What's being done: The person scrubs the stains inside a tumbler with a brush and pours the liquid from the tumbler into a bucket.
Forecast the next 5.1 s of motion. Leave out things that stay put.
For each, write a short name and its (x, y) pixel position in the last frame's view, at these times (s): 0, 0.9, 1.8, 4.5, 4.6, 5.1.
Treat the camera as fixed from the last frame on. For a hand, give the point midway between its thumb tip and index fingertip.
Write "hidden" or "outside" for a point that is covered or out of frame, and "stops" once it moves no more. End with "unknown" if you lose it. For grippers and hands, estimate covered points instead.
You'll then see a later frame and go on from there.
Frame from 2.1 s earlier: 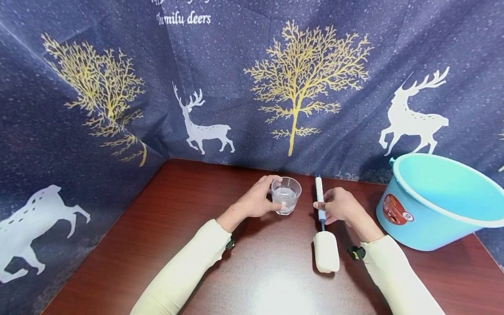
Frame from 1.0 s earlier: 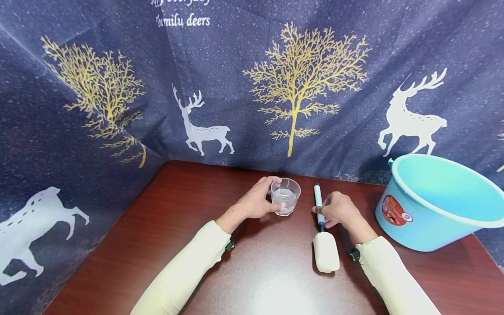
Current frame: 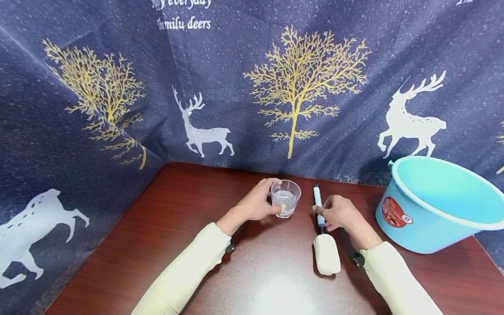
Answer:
clear glass tumbler: (285, 198) (285, 198) (286, 198) (299, 193) (303, 192) (326, 192)
left hand: (281, 198) (281, 197) (281, 197) (297, 192) (301, 191) (325, 191)
right hand: (319, 213) (336, 196) (409, 188) unknown

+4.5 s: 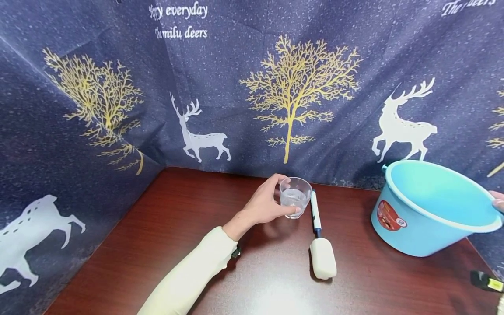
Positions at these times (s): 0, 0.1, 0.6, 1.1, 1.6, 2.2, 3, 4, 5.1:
clear glass tumbler: (295, 197) (299, 196) (322, 196) (344, 195) (370, 190) (393, 185) (399, 184) (403, 181) (408, 178)
left hand: (293, 196) (297, 196) (320, 195) (344, 192) (371, 188) (393, 186) (401, 183) (406, 180) (411, 178)

